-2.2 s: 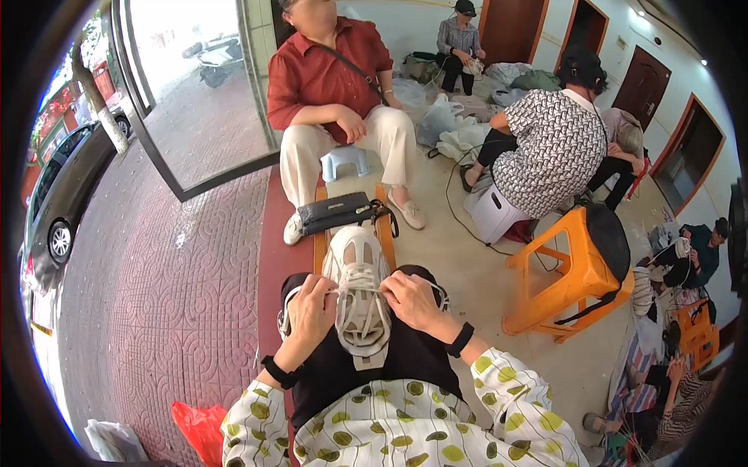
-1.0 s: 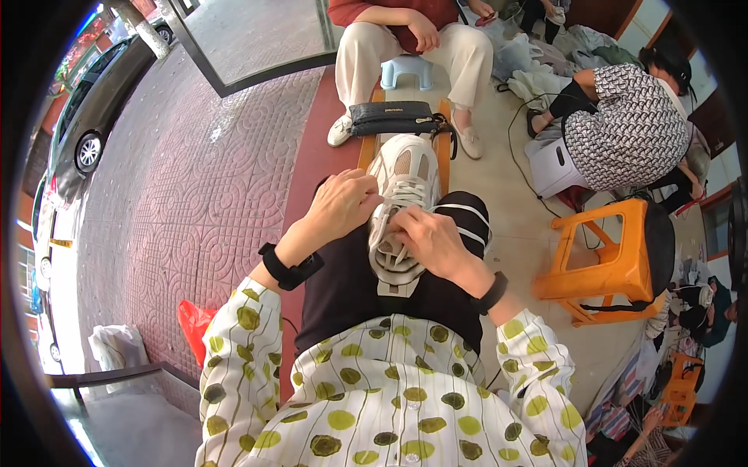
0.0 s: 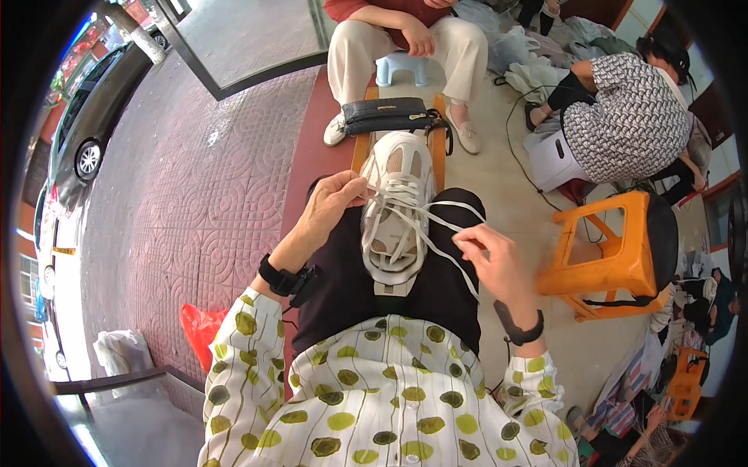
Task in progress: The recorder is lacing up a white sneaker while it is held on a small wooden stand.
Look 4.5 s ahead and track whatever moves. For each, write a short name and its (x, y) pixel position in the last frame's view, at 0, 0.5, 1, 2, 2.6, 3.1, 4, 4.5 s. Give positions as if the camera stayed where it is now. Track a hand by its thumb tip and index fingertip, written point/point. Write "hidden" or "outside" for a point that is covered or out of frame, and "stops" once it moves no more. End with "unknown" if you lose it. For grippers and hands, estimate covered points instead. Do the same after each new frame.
left hand: (361, 177)/(369, 192) (337, 189)/(341, 193) (409, 260)/(402, 243) (318, 334)/(311, 329) (256, 275)/(258, 274) (305, 266)/(298, 255) (356, 248)/(358, 242) (336, 260)/(334, 236)
right hand: (463, 244)/(461, 242) (440, 212)/(441, 205) (434, 215)/(436, 210) (430, 191)/(436, 189) (432, 200)/(441, 200) (429, 208)/(438, 207) (422, 204)/(424, 202) (425, 208)/(427, 206)

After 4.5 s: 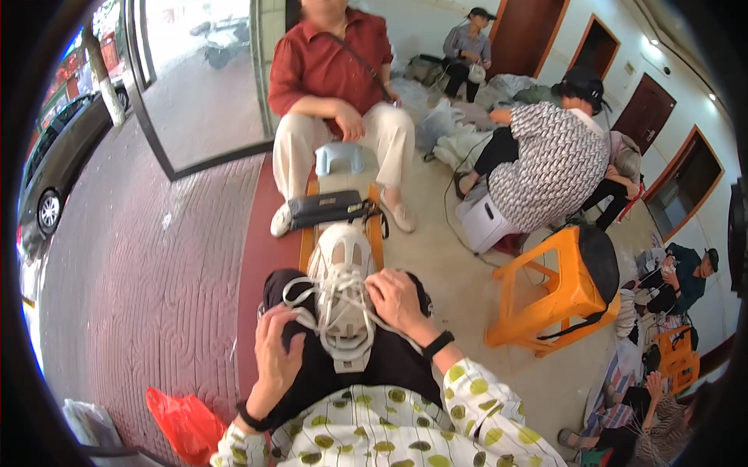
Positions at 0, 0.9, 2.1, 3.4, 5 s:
left hand: (298, 338)/(293, 317) (333, 309)/(330, 293) (334, 318)/(331, 295) unknown
right hand: (370, 286)/(372, 284) (367, 287)/(366, 293) (377, 287)/(374, 286) (679, 333)/(696, 248) unknown

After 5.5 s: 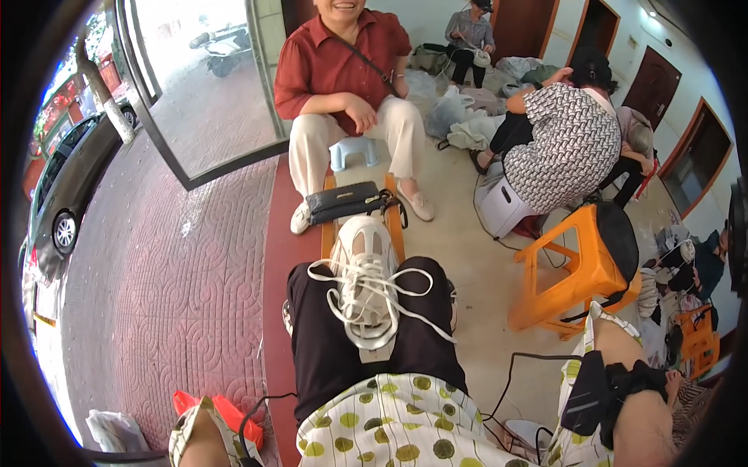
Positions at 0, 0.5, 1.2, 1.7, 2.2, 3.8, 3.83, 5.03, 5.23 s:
left hand: (130, 381)/(95, 240) (195, 373)/(182, 295) (345, 265)/(350, 253) (358, 266)/(361, 259) (345, 255)/(349, 250) (366, 311)/(368, 303) (365, 312)/(366, 306) (340, 308)/(339, 291) (345, 306)/(341, 294)

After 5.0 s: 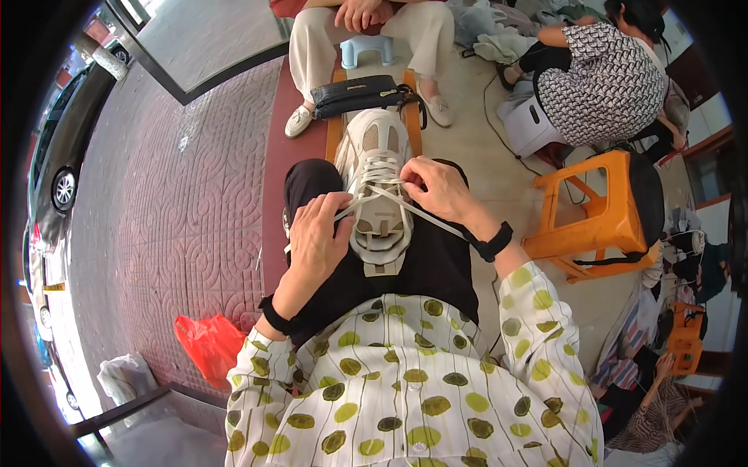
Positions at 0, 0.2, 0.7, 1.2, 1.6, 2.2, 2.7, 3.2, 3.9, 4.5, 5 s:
left hand: (346, 219)/(346, 200) (353, 217)/(348, 203) (310, 223)/(315, 216) (366, 208)/(364, 172) (362, 213)/(362, 176) (364, 213)/(363, 176) (358, 217)/(356, 179) (364, 211)/(364, 173) (379, 194)/(374, 180) (383, 188)/(380, 181) (382, 199)/(374, 189)
right hand: (410, 184)/(410, 177) (410, 175)/(412, 169) (409, 186)/(413, 185) (408, 194)/(413, 192) (430, 192)/(431, 191) (416, 205)/(417, 210) (425, 201)/(424, 198) (440, 224)/(435, 227) (386, 300)/(381, 292) (389, 300)/(383, 294) (399, 295)/(390, 290)

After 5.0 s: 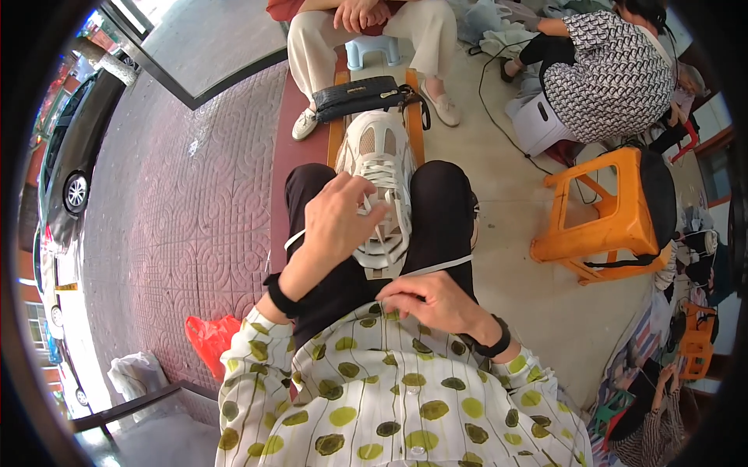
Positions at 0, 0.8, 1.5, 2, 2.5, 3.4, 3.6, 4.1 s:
white shoelace: (380, 187) (369, 196) (370, 200) (371, 201) (393, 194) (390, 188) (383, 186) (386, 183)
left hand: (375, 203)/(367, 193) (226, 235)/(226, 222) (237, 302)/(244, 297) (328, 368)/(347, 367) (372, 230)/(383, 210) (274, 298)/(288, 303) (210, 296)/(220, 296) (206, 301)/(206, 293)
right hand: (392, 300)/(383, 295) (490, 225)/(476, 222) (547, 212)/(538, 204) (500, 236)/(501, 219) (552, 226)/(540, 233) (565, 273)/(563, 270) (560, 283)/(558, 280) (548, 262)/(546, 260)

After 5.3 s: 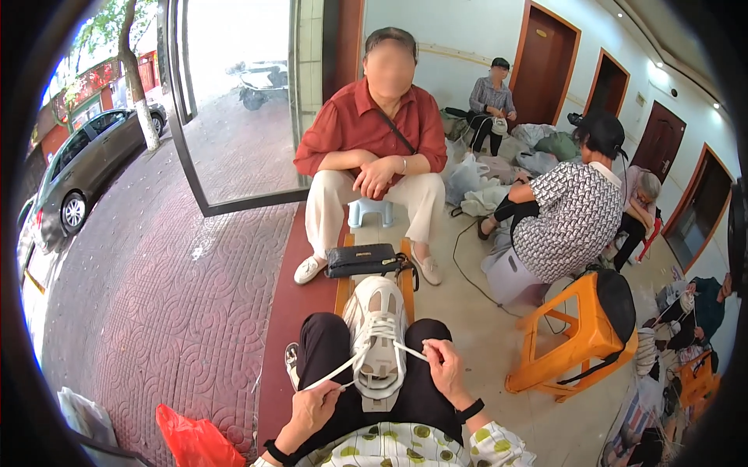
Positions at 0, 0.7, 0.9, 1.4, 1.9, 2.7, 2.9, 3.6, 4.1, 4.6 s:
right hand: (428, 348)/(427, 344) (393, 337)/(395, 335) (400, 342)/(401, 342) (392, 343)/(394, 340) (392, 343)/(392, 340) (393, 351)/(384, 337) (385, 342)/(375, 331) (385, 340)/(380, 332) (387, 336)/(386, 335) (389, 333)/(386, 329)

